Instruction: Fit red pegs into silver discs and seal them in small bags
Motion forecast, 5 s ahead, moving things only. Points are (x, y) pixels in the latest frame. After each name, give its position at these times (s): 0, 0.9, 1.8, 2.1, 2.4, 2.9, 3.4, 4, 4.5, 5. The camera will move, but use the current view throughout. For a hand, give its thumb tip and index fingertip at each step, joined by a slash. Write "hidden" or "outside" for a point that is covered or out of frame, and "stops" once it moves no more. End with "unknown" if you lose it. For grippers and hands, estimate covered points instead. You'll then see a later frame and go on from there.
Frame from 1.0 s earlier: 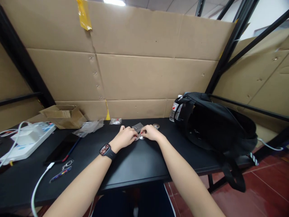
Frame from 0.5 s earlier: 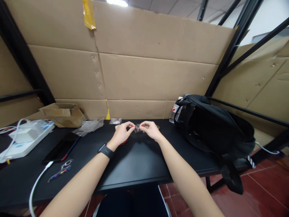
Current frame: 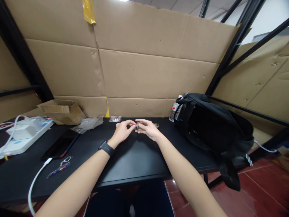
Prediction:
silver disc with red peg: (136, 126) (142, 126) (145, 132) (143, 132) (141, 131) hidden hidden hidden hidden hidden
silver disc with red peg: (137, 126) (143, 126) (146, 132) (144, 132) (142, 131) hidden hidden hidden hidden hidden
left hand: (136, 125)/(136, 125) (137, 138)/(138, 134) (134, 141)/(141, 137) (134, 141)/(141, 138) (134, 141)/(141, 138) (134, 141)/(140, 139) (134, 132)/(135, 132) (131, 129)/(133, 125) (133, 133)/(134, 130) (133, 130)/(135, 126)
right hand: (138, 125)/(137, 120) (141, 128)/(139, 123) (145, 138)/(146, 134) (142, 137)/(143, 133) (142, 135)/(141, 131) (139, 128)/(141, 125) (144, 132)/(142, 129) (143, 129)/(140, 125) (140, 131)/(139, 130) (141, 129)/(140, 130)

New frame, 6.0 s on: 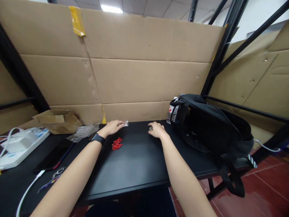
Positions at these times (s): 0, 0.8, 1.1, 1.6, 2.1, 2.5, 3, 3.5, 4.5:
silver disc: hidden (152, 129) (151, 127) (137, 129) (130, 129) (130, 129) (131, 130) (133, 135) (138, 138)
red peg: hidden hidden (122, 136) (125, 131) (128, 130) (128, 130) (130, 131) (133, 133) (137, 137)
left hand: (125, 126)/(125, 126) (121, 135)/(120, 137) (123, 134)/(121, 135) (125, 132)/(126, 129) (128, 130)/(129, 130) (128, 131)/(129, 131) (129, 131)/(129, 131) (133, 140)/(135, 135) (123, 140)/(123, 142)
right hand: (149, 132)/(148, 126) (151, 130)/(151, 127) (150, 129)/(150, 126) (135, 133)/(136, 126) (128, 136)/(130, 128) (128, 136)/(132, 130) (131, 132)/(132, 132) (134, 135)/(134, 135) (152, 131)/(151, 128)

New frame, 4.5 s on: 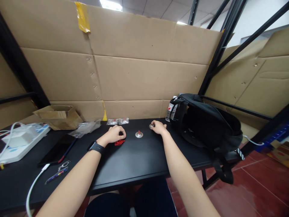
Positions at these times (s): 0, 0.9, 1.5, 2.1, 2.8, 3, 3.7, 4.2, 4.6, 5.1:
silver disc: (152, 127) (152, 126) (135, 123) (131, 126) (131, 128) (131, 129) (132, 136) stops
red peg: hidden (126, 131) (129, 126) (129, 126) (131, 128) (132, 129) (132, 134) stops
small clear plastic bag: hidden hidden hidden hidden hidden hidden hidden (88, 124) (135, 124) (136, 126)
left hand: (125, 136)/(125, 138) (127, 132)/(126, 133) (129, 128)/(128, 128) (130, 126)/(126, 125) (130, 128)/(128, 126) (129, 129)/(130, 126) (112, 122)/(113, 120) (87, 119)/(86, 117) (129, 127)/(131, 128) (131, 133)/(131, 135)
right hand: (152, 128)/(151, 125) (153, 128)/(153, 123) (135, 128)/(137, 122) (131, 131)/(132, 124) (133, 127)/(133, 128) (133, 128)/(134, 130) (135, 131)/(134, 129) (139, 130)/(138, 127) (141, 135)/(138, 134) (141, 134)/(140, 134)

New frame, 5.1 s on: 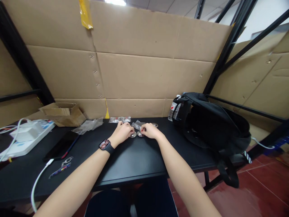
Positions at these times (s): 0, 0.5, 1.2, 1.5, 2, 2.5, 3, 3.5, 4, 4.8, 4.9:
silver disc: (140, 133) (135, 125) (143, 120) (146, 122) (147, 131) (145, 130) (142, 129) hidden hidden hidden hidden
red peg: (142, 130) (137, 125) (144, 123) (147, 122) hidden hidden hidden hidden hidden hidden hidden
silver disc: (133, 134) (134, 125) (142, 120) (144, 122) (146, 131) (145, 130) (141, 130) hidden hidden hidden hidden
red peg: (133, 132) (133, 125) hidden hidden hidden hidden hidden hidden hidden hidden hidden
left hand: (133, 131)/(133, 134) (132, 124)/(133, 125) (136, 135)/(137, 126) (136, 137)/(138, 127) (136, 139)/(140, 135) (136, 140)/(140, 134) (136, 141)/(140, 135) (135, 142)/(140, 138) (130, 134)/(134, 128) (130, 129)/(132, 127) (131, 129)/(132, 130)
right hand: (143, 133)/(141, 133) (136, 124)/(138, 125) (145, 117)/(145, 116) (142, 126)/(142, 119) (145, 137)/(147, 132) (144, 133)/(144, 131) (142, 133)/(140, 130) (138, 128)/(141, 124) (143, 128)/(139, 126) (142, 131)/(137, 128) (141, 134)/(137, 129)

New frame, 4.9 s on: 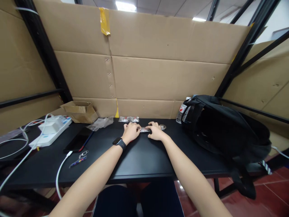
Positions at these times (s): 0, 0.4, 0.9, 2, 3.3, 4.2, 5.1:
small clear plastic bag: (144, 130) (144, 129) (145, 127) (145, 120) stops
silver disc: hidden hidden hidden (162, 127) (143, 123) (147, 130) (151, 138)
red peg: hidden hidden hidden (139, 128) (141, 124) (149, 128) (151, 136)
left hand: (140, 129)/(141, 130) (141, 130)/(139, 131) (132, 129)/(132, 130) (139, 129)/(139, 128) (141, 125)/(142, 125) (136, 125)/(136, 127) (138, 130)/(138, 131)
right hand: (149, 135)/(145, 130) (147, 128)/(146, 126) (149, 129)/(145, 128) (162, 130)/(160, 124) (142, 129)/(145, 124) (149, 129)/(149, 131) (162, 130)/(160, 125)

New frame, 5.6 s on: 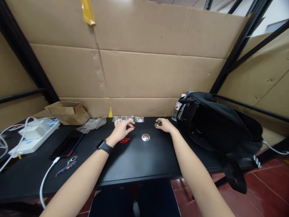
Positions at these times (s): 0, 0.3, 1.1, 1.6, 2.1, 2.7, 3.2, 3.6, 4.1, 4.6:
silver disc: (146, 137) (146, 137) (146, 137) (146, 137) (146, 137) (146, 137) (146, 137) (146, 137) (145, 137) (144, 131)
red peg: (146, 136) (146, 136) (146, 136) (146, 136) (146, 136) (146, 136) (146, 136) (146, 136) (146, 134) (145, 130)
silver disc: (157, 125) (153, 121) (136, 124) (138, 124) (137, 125) (138, 134) (139, 133) (139, 133) (140, 133) (139, 130)
red peg: (134, 128) (134, 125) (134, 125) (136, 124) (137, 124) (140, 132) (140, 130) (140, 130) (141, 130) hidden
small clear plastic bag: hidden hidden hidden hidden hidden hidden hidden (137, 121) (141, 125) (141, 125)
left hand: (134, 128)/(134, 126) (134, 125)/(134, 127) (135, 125)/(135, 126) (135, 125)/(136, 125) (134, 123)/(137, 123) (123, 124)/(124, 120) unknown
right hand: (158, 128)/(156, 122) (153, 125)/(152, 119) (135, 130)/(137, 123) (137, 127)/(138, 126) (138, 126)/(138, 128) (141, 131)/(141, 133) (149, 125)/(148, 124) (155, 127)/(154, 122) (147, 138)/(145, 138) (146, 130)/(146, 131)

